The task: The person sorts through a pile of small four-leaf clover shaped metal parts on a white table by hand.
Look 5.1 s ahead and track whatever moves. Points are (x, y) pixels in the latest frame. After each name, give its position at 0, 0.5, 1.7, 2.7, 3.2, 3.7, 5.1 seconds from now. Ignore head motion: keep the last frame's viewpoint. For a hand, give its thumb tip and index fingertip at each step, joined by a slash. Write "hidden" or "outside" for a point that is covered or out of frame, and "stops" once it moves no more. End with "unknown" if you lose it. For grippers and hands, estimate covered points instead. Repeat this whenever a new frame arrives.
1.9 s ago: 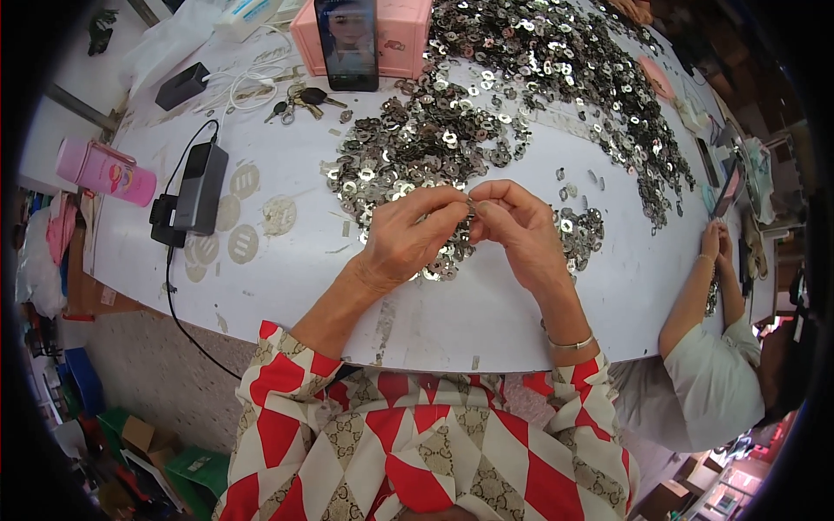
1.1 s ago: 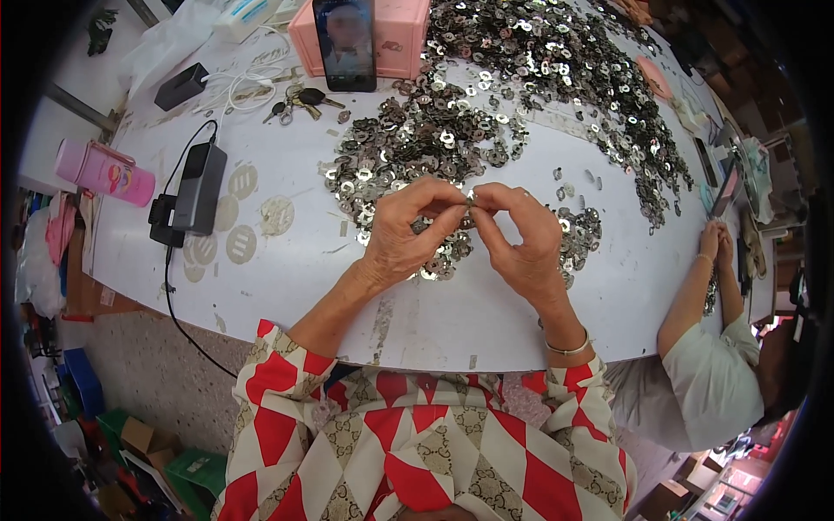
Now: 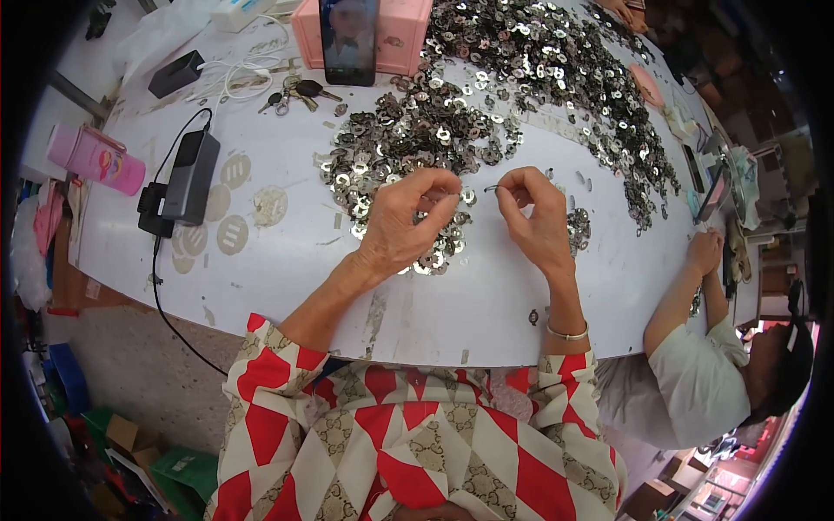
small clover-shaped metal part: (493, 189) (478, 205) hidden hidden hidden hidden hidden
left hand: (453, 201)/(455, 187) (456, 218)/(464, 207) (447, 196)/(455, 184) (452, 199)/(455, 186) (451, 201)/(458, 186) (436, 182)/(441, 166) (453, 200)/(456, 191)
right hand: (498, 197)/(501, 190) (492, 201)/(484, 197) (472, 204)/(474, 187) (492, 188)/(477, 184) (484, 203)/(478, 192) (480, 201)/(482, 185) (474, 211)/(472, 203)

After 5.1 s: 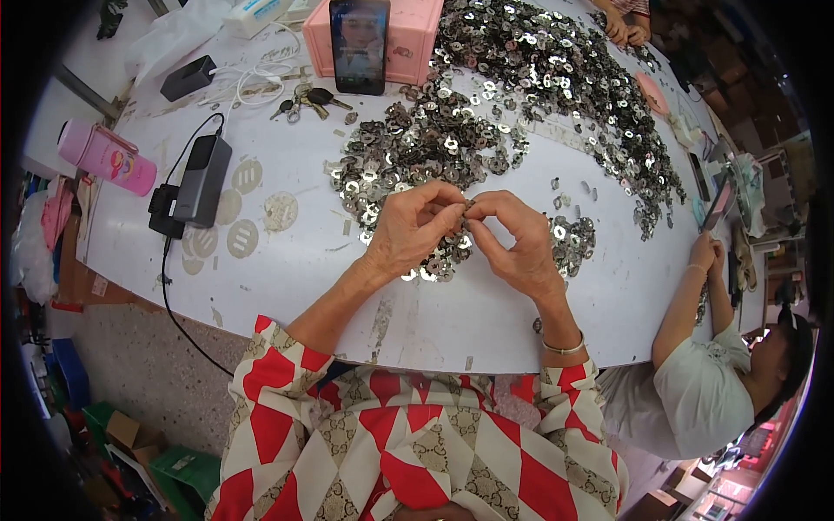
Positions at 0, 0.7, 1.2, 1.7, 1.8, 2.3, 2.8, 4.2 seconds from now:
left hand: (459, 209)/(462, 200) (459, 211)/(463, 208) (439, 182)/(442, 181) (456, 198)/(456, 189) (461, 203)/(464, 189) (467, 204)/(467, 196) (463, 203)/(467, 198) (452, 201)/(458, 196)
right hand: (479, 220)/(477, 212) (483, 215)/(479, 201) (487, 211)/(489, 197) (485, 208)/(481, 196) (486, 201)/(480, 192) (485, 207)/(477, 191) (482, 213)/(468, 191) (496, 204)/(496, 184)

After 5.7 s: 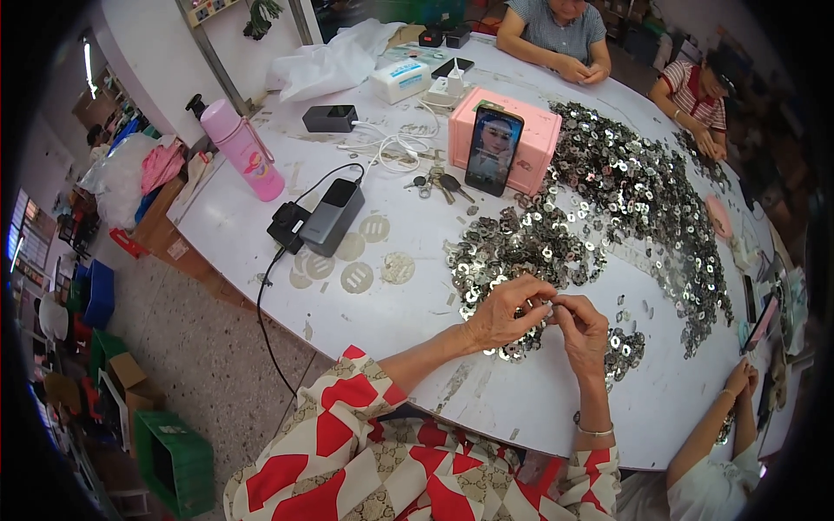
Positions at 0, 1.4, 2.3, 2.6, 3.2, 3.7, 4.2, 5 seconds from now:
left hand: (543, 308)/(550, 292) (540, 313)/(546, 306) (538, 307)/(544, 298) (542, 314)/(544, 309) (537, 310)/(541, 304) (534, 295)/(534, 303) (537, 299)/(537, 308) (533, 289)/(536, 288)
right hand: (556, 309)/(554, 300) (568, 306)/(556, 305) (565, 303)/(563, 291) (558, 313)/(554, 302) (568, 308)/(557, 300) (567, 309)/(556, 298) (561, 310)/(551, 297) (549, 327)/(554, 321)

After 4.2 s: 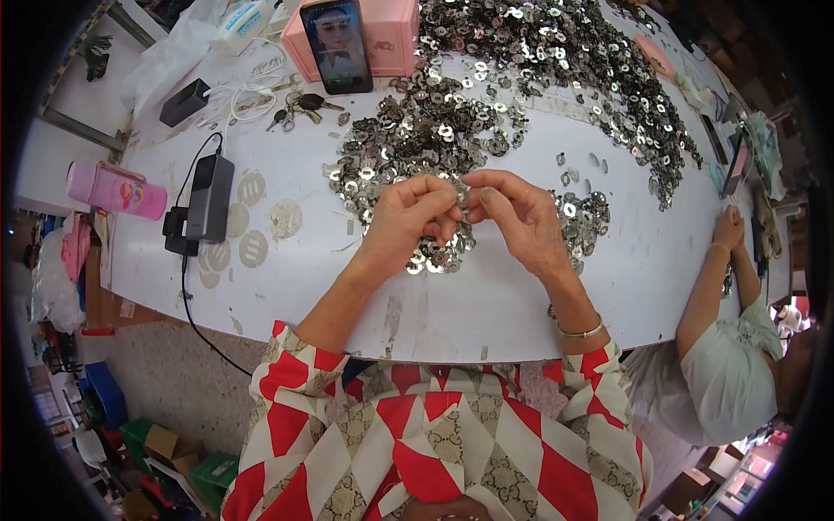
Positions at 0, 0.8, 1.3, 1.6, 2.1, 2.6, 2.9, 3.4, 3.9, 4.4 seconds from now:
small clover-shaped metal part: hidden (470, 208) (469, 187) (464, 190) (455, 187) (456, 200) (467, 206) (497, 185) hidden hidden
left hand: (446, 191)/(451, 203) (440, 181)/(445, 178) (458, 197)/(460, 181) (452, 193)/(457, 183) (443, 186)/(449, 183) (445, 198)/(455, 200) (453, 203)/(467, 207) (445, 194)/(460, 190) (434, 181)/(446, 176) (439, 182)/(451, 178)
right hand: (482, 195)/(465, 184) (482, 216)/(486, 207) (481, 197)/(487, 190) (474, 201)/(479, 190) (493, 190)/(488, 183) (480, 207)/(470, 191) (480, 205)/(476, 201) (507, 182)/(501, 193) (541, 189)/(546, 181) (482, 191)/(488, 183)

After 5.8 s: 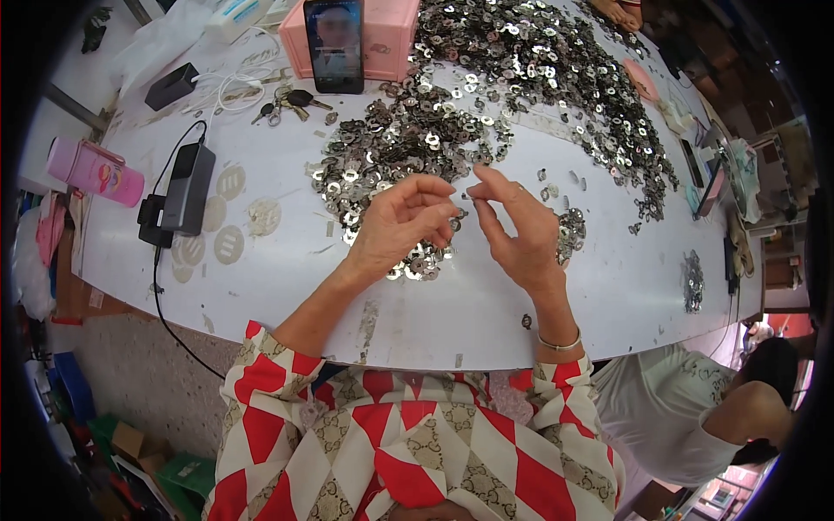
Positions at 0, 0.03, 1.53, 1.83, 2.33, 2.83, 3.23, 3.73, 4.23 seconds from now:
left hand: (445, 206)/(449, 195) (445, 207)/(449, 195) (436, 207)/(445, 196) (445, 219)/(454, 207) (434, 206)/(442, 193) (438, 209)/(445, 191) (449, 216)/(453, 208) (442, 223)/(451, 215) (437, 208)/(446, 196)
right hand: (483, 204)/(479, 169) (481, 205)/(476, 171) (503, 230)/(498, 220) (492, 211)/(485, 206) (484, 213)/(483, 202) (476, 204)/(476, 200) (479, 202)/(467, 207) (475, 202)/(461, 206) (469, 218)/(471, 209)

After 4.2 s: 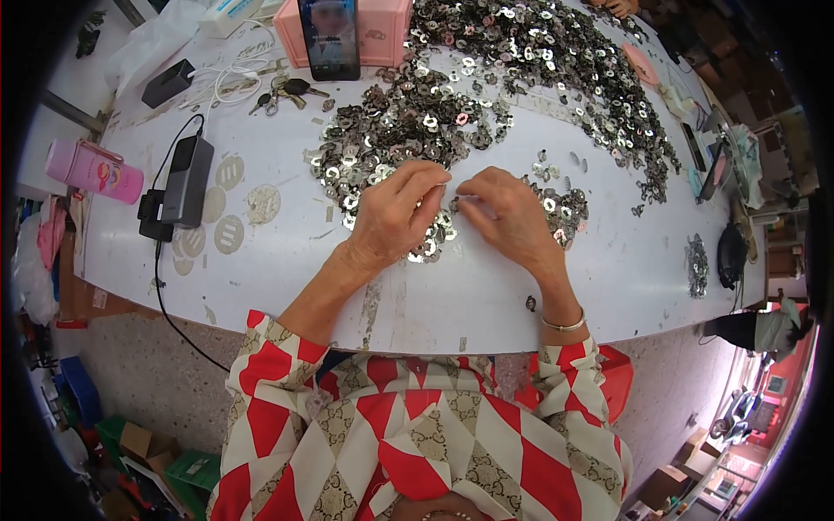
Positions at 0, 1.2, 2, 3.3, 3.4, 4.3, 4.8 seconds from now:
small clover-shaped metal part: hidden hidden (447, 177) (457, 175) (456, 176) (457, 193) hidden
left hand: (437, 189)/(445, 177) (422, 179)/(426, 166) (421, 182)/(421, 170) (438, 186)/(441, 164) (440, 188)/(442, 167) (435, 207)/(451, 196) (429, 180)/(437, 168)
right hand: (469, 199)/(472, 190) (495, 182)/(501, 167) (458, 190)/(462, 179) (474, 171)/(462, 163) (471, 174)/(459, 161) (471, 186)/(456, 187) (470, 185)/(474, 169)

